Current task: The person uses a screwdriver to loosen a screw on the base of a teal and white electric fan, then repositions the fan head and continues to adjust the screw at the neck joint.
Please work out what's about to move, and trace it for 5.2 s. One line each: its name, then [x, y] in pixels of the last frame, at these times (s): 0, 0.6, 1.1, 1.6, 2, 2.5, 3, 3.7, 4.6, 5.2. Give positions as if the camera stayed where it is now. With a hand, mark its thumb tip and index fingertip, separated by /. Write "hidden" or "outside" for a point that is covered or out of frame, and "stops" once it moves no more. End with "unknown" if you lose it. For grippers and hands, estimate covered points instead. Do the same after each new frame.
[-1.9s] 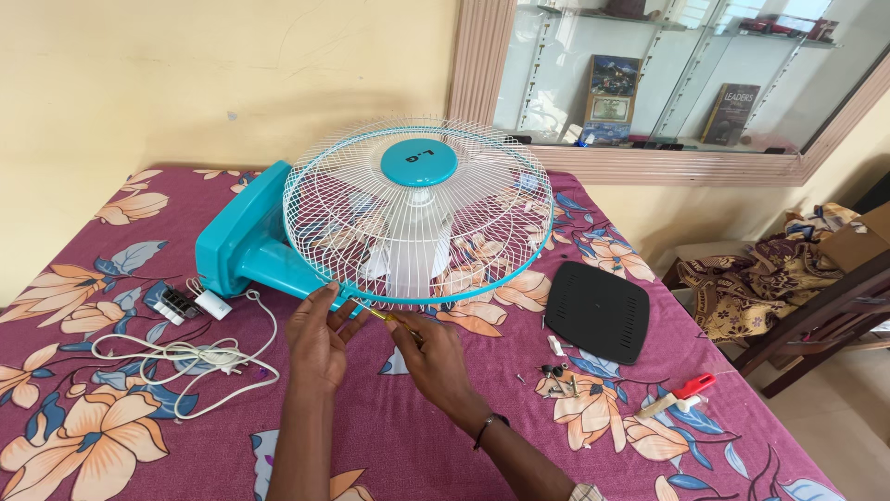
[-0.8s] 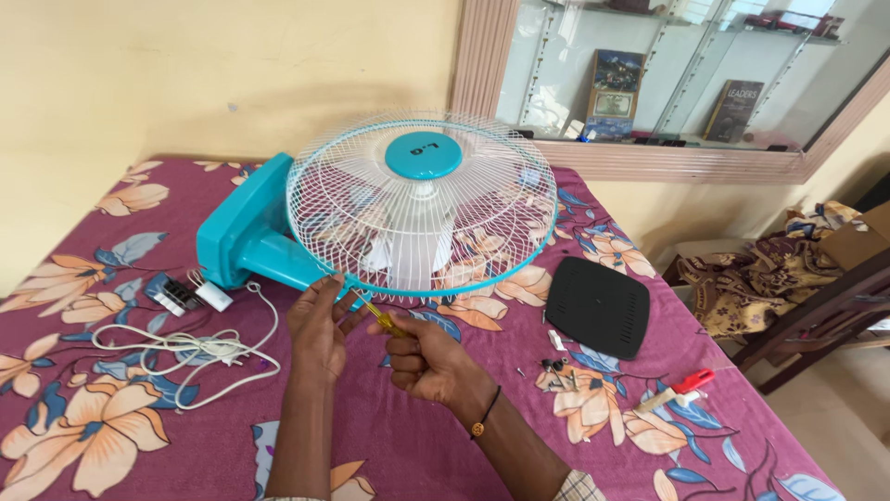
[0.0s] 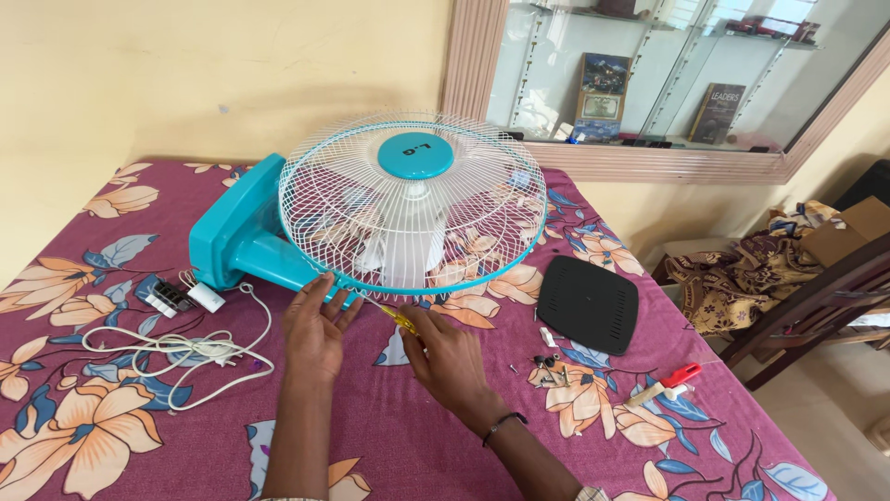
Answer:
yellow-handled screwdriver: [398, 319] [390, 312] [388, 309] [385, 309] [387, 315] [392, 315] [397, 316] [381, 310] [377, 307] [384, 310]
right hand: [404, 332]/[402, 310] [394, 324]/[389, 300] [394, 320]/[389, 301] [387, 317]/[380, 313] [400, 307]/[382, 325] [407, 315]/[388, 331] [410, 332]/[405, 303] [396, 325]/[389, 303] [389, 325]/[384, 302] [394, 316]/[387, 306]

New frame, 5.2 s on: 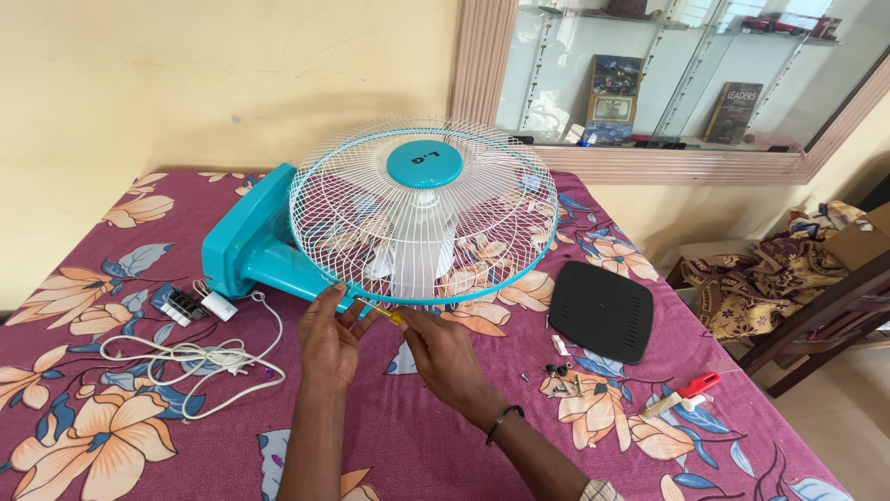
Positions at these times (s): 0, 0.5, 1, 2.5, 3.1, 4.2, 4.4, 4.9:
yellow-handled screwdriver: [394, 319] [393, 319] [393, 324] [491, 369] [498, 379] stops
fan head with white grille and motor: [423, 216] [423, 216] [426, 218] [417, 209] [417, 209] [433, 243] [428, 242] [439, 250]
left hand: [342, 288]/[342, 288] [345, 287]/[346, 288] [348, 287]/[348, 287] [321, 297]/[329, 295] [314, 291]/[318, 288] [346, 290]/[311, 278] [335, 289]/[308, 278] [319, 281]/[328, 274]
right hand: [403, 324]/[397, 314] [402, 325]/[403, 317] [410, 316]/[392, 335] [493, 370]/[493, 359] [527, 290]/[545, 283] [524, 310]/[533, 301] [530, 307]/[540, 292] [546, 290]/[563, 288]

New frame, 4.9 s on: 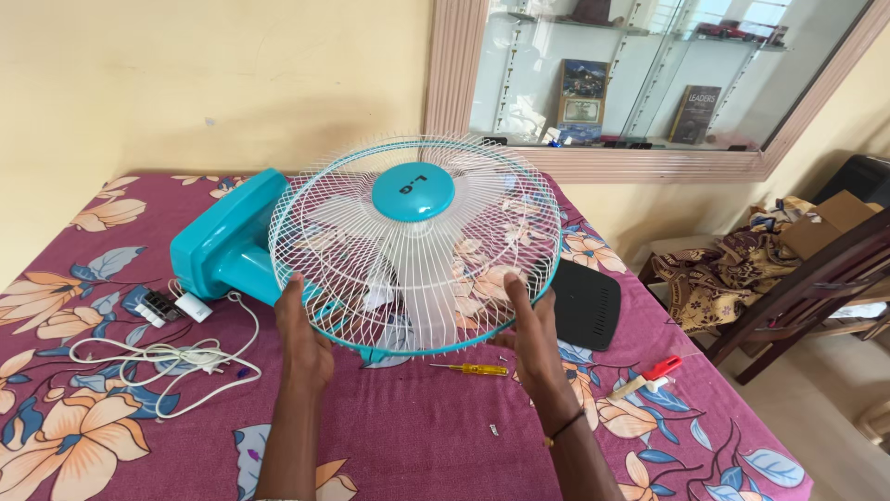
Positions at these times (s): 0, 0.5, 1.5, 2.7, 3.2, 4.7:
fan head with white grille and motor: [414, 246] [406, 226] [403, 230] [402, 228] [420, 217] [466, 237]
teal fan base stand: [229, 250] [229, 250] [229, 250] [234, 257] [234, 266] [247, 282]
left hand: [295, 279]/[305, 273] [293, 269]/[266, 258] [255, 289]/[227, 298] [318, 293]/[306, 289] [321, 290]/[299, 289] [327, 305]/[329, 295]
right hand: [516, 281]/[535, 281] [520, 253]/[566, 229] [430, 286]/[414, 272] [408, 308]/[381, 275] [418, 285]/[444, 261] [464, 313]/[495, 286]

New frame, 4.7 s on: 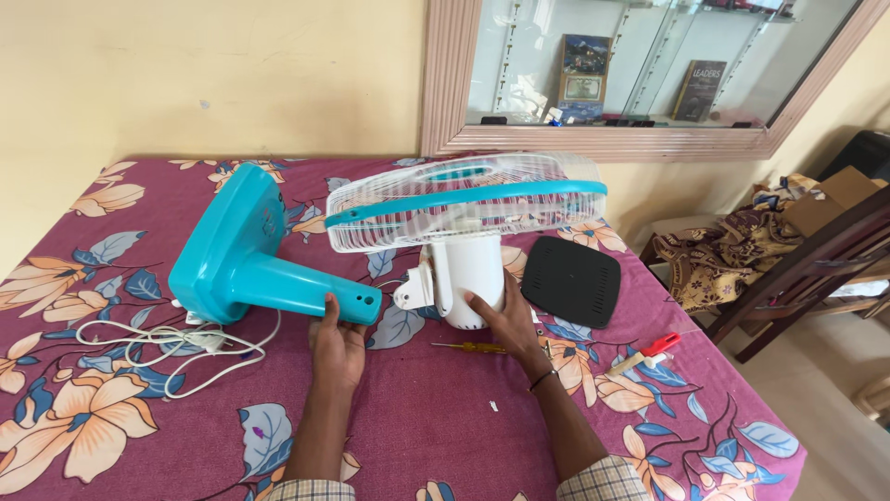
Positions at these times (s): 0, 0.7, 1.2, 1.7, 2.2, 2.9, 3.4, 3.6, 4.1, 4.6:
fan head with white grille and motor: [466, 218] [455, 224] [474, 217] [492, 216] [496, 214] [484, 214] [475, 217] stops
teal fan base stand: [248, 264] [256, 265] [257, 281] [272, 280] [289, 277] [278, 288] [277, 293] [274, 296] [282, 273] [265, 287]
white power cord with switch unit: [178, 341] [178, 341] [178, 341] [178, 341] [178, 341] [178, 341] [178, 341] [178, 341] [156, 354] [148, 360]
left hand: [328, 287]/[330, 278] [342, 288]/[335, 280] [359, 292]/[343, 284] [345, 324]/[342, 339] [219, 311]/[241, 302] [268, 285]/[273, 275] [262, 305]/[250, 272] [253, 312]/[251, 282] [236, 298]/[232, 293] [228, 328]/[226, 311]
right hand: [464, 294]/[495, 267] [371, 325]/[376, 269] [379, 316]/[377, 268] [393, 310]/[393, 266] [402, 304]/[397, 262] [398, 307]/[390, 266] [354, 325]/[349, 266] [355, 321]/[350, 269] [365, 317]/[356, 267] [366, 320]/[343, 270]

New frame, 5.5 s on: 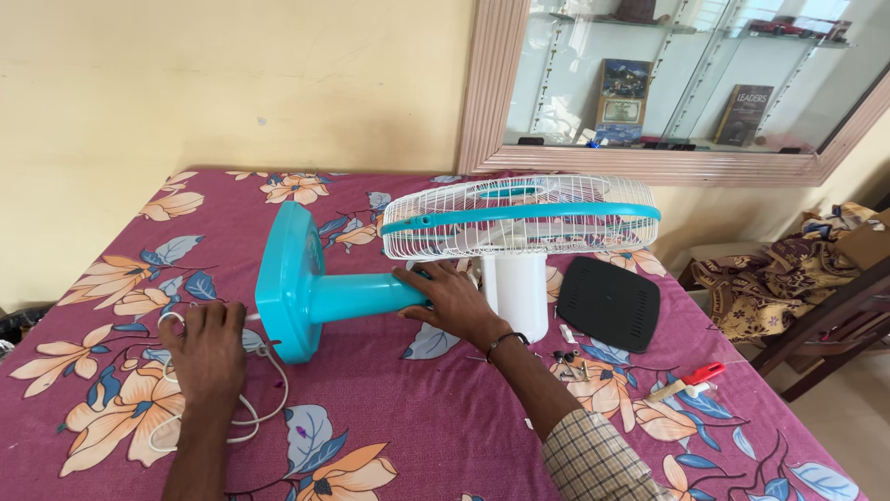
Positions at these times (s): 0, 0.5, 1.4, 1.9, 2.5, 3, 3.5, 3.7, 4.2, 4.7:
teal fan base stand: [309, 289] [300, 295] [291, 294] [284, 293] [293, 291] [288, 298] [297, 293] [302, 289] [298, 298] [307, 278]
white power cord with switch unit: [229, 365] [224, 371] [208, 374] stops
left hand: [229, 322]/[234, 304] [193, 332]/[184, 309] [410, 325]/[416, 279] [391, 297]/[402, 273] [401, 309]/[417, 276] [401, 307]/[419, 276] [409, 322]/[425, 280] [413, 323]/[429, 280] [417, 303]/[430, 282] [409, 310]/[432, 283]
right hand: [400, 319]/[394, 271] [425, 315]/[404, 277] [477, 312]/[493, 277] [500, 304]/[538, 280] [503, 306]/[538, 283] [494, 310]/[543, 274] [494, 312]/[554, 275] [478, 324]/[542, 264] [477, 332]/[486, 287] [468, 328]/[474, 292]

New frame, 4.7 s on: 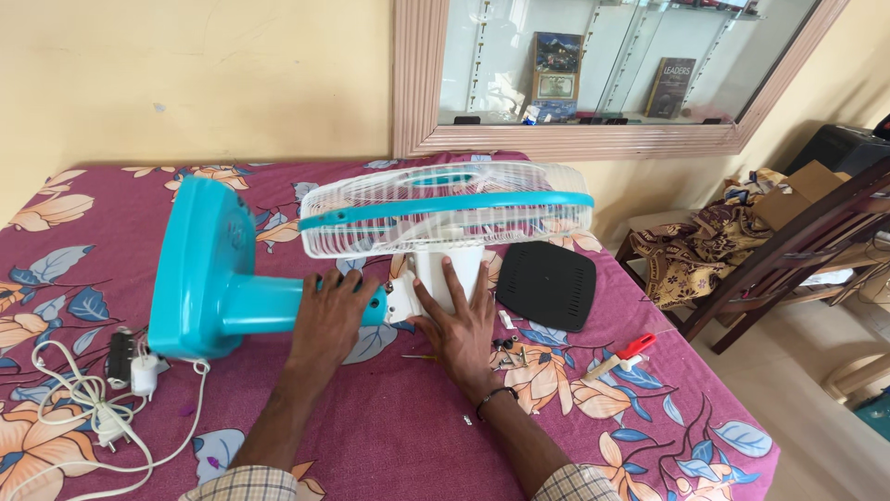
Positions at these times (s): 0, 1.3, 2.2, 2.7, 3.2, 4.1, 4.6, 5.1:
teal fan base stand: [225, 284] [222, 300] [227, 298] [229, 295] [226, 302] [212, 303] stops
left hand: [345, 307]/[369, 277] [354, 308]/[375, 279] [356, 312]/[374, 282] [386, 328]/[373, 277] [369, 338]/[361, 287] [377, 323]/[355, 280] [373, 328]/[356, 282] [383, 321]/[359, 277]
right hand: [409, 321]/[412, 284] [413, 319]/[415, 287] [416, 326]/[413, 291] [418, 332]/[415, 293] [417, 335]/[415, 297] [420, 329]/[424, 293] [427, 329]/[429, 291] [430, 326]/[437, 290]

